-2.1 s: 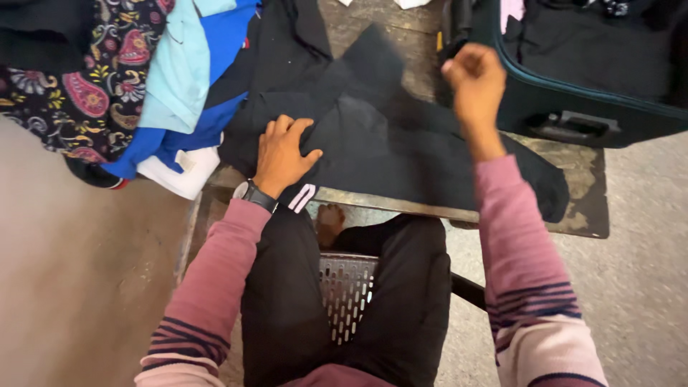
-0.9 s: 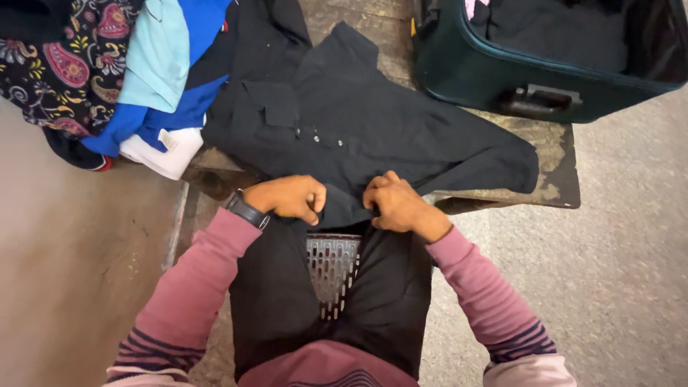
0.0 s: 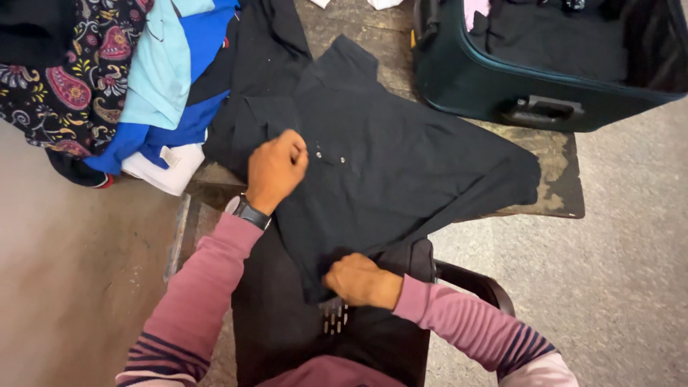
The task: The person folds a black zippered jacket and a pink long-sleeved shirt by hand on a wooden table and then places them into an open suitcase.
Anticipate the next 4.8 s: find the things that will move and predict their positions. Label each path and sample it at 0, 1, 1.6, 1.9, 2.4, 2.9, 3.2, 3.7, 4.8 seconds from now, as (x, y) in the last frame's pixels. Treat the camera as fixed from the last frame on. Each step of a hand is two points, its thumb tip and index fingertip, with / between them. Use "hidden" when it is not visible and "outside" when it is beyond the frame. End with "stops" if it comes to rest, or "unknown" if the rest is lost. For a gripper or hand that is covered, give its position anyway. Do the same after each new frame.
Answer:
black buttoned polo shirt: (376, 167) (378, 160) (399, 160) (399, 157) (398, 155) (401, 156) (400, 155) (400, 157) (409, 156)
left hand: (304, 152)/(300, 152) (300, 152)/(298, 120) (340, 177)/(338, 156) (340, 173)/(338, 156) (349, 176)/(343, 162) (348, 176)/(345, 165) (347, 174)/(342, 166) (351, 184)/(348, 176) (345, 179)/(334, 164)
right hand: (345, 291)/(337, 286) (351, 186)/(353, 177) (344, 181)/(347, 174) (354, 175)/(351, 172) (357, 169)/(360, 166) (361, 172)/(361, 167) (357, 175)/(358, 172) (363, 181)/(361, 184) (372, 160)/(369, 162)

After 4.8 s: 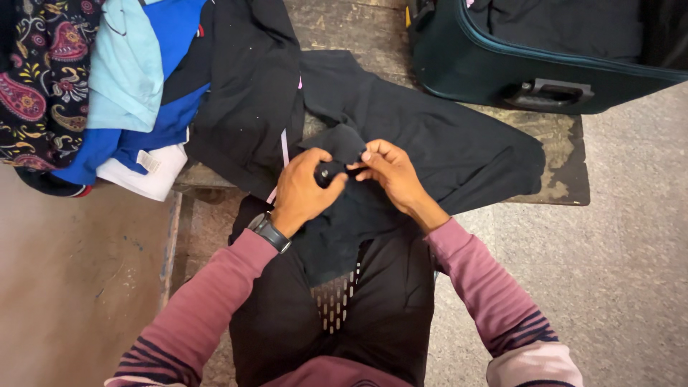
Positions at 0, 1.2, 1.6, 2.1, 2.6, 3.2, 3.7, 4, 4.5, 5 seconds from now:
black buttoned polo shirt: (406, 148) (406, 153) (407, 155) (408, 156) (405, 158) (407, 160) (417, 161) (414, 161) (414, 162) (409, 158)
left hand: (338, 175)/(326, 159) (338, 168)/(331, 165) (340, 170)/(331, 167) (344, 175)/(336, 162) (341, 173)/(336, 164) (338, 175)/(335, 162) (353, 185)/(345, 171) (341, 176)/(333, 170) (345, 169)/(340, 164) (341, 172)/(338, 164)
right hand: (368, 153)/(364, 155) (350, 169)/(353, 172) (351, 172)/(358, 164) (355, 170)/(354, 163) (353, 175)/(354, 164) (360, 163)/(365, 165) (365, 153)/(357, 152) (347, 181)/(354, 163) (355, 165)/(357, 160) (354, 169)/(359, 177)

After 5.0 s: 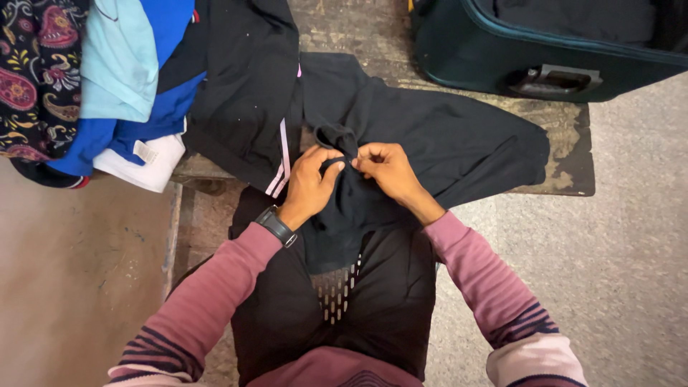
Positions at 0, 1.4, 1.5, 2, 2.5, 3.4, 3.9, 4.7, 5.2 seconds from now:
black buttoned polo shirt: (411, 148) (391, 157) (389, 158) (404, 147) (399, 151) (391, 188) (381, 191) (379, 191) (378, 198)
left hand: (342, 163)/(339, 155) (322, 167)/(298, 121) (308, 157)/(295, 122) (337, 172)/(338, 166) (356, 231)/(358, 224) (363, 242)/(356, 236) (299, 145)/(296, 138) (316, 154)/(304, 110) (307, 148)/(301, 132)
right hand: (355, 160)/(360, 168) (419, 171)/(445, 117) (424, 172)/(448, 116) (450, 159)/(481, 114) (439, 157)/(468, 122) (413, 140)/(425, 120) (425, 141)/(437, 120) (404, 133)/(420, 110) (405, 139)/(404, 131)

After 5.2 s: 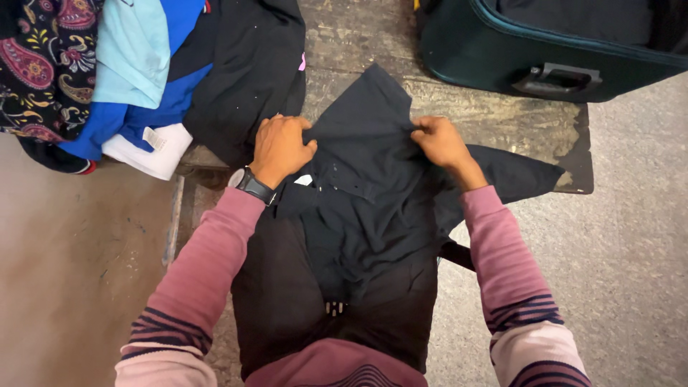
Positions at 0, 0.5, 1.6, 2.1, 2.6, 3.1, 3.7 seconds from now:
black buttoned polo shirt: (382, 193) (348, 224) (355, 218) (341, 148) (324, 127) (207, 2) (207, 2)
left hand: (312, 143)/(307, 126) (295, 166)/(309, 159) (358, 248)/(355, 200) (320, 120)/(311, 108) (270, 128)/(259, 94) outside (303, 106)/(288, 76)
right hand: (409, 136)/(408, 128) (383, 216)/(376, 192) (369, 224)/(373, 213) (368, 184)/(379, 186) (443, 68)/(423, 68) outside (307, 137)/(314, 97)

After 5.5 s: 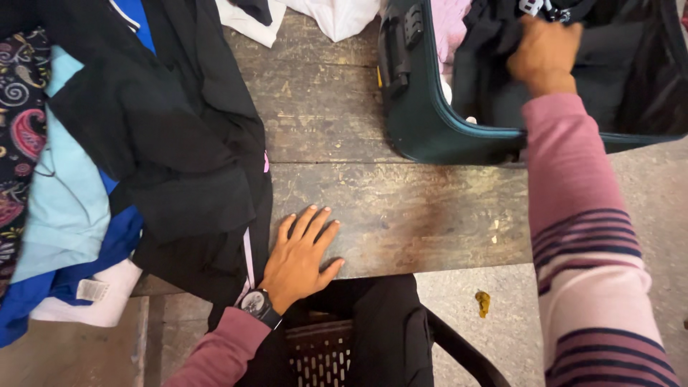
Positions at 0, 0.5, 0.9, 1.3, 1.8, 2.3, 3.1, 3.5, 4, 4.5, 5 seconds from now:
black track pants with white piping: (543, 81) (501, 124) (434, 193) (312, 319) (308, 218) (339, 231) (353, 273) (312, 267) (316, 279) (304, 279) (314, 259)
left hand: (339, 263)/(335, 224) (335, 260)/(330, 222) (405, 380)/(318, 282) (291, 253)/(274, 235) (280, 239)/(271, 226) (374, 325)/(361, 307) (334, 281)/(340, 255) (221, 201)/(268, 209) (278, 284)/(293, 232) (13, 227)/(16, 204) (281, 257)/(228, 205)

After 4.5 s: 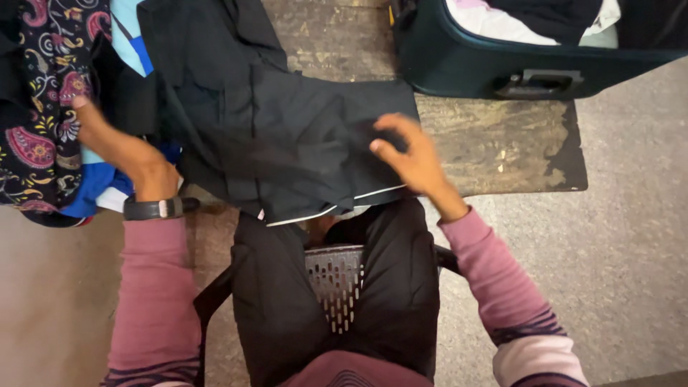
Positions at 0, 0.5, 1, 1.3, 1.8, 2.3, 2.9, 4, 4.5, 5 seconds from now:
black track pants with white piping: (317, 145) (326, 143) (329, 139) (321, 135) (339, 139) (351, 123) (401, 100) (471, 132) (476, 135) (387, 148)
left hand: (90, 103)/(88, 98) (298, 154)/(254, 99) (282, 124)/(290, 101) (412, 167)/(425, 134) (289, 146)/(262, 139) (324, 81)/(313, 90) (342, 40)/(351, 31) (311, 120)/(302, 106) (390, 187)/(399, 135) (251, 145)/(242, 117)
right hand: (376, 150)/(381, 122) (407, 149)/(428, 111) (405, 151)/(424, 118) (443, 114)/(441, 101) (414, 122)/(415, 115) (408, 163)/(431, 106) (414, 139)/(423, 106) (545, 120)/(538, 99) (541, 150)/(529, 134) (497, 129)/(480, 117)

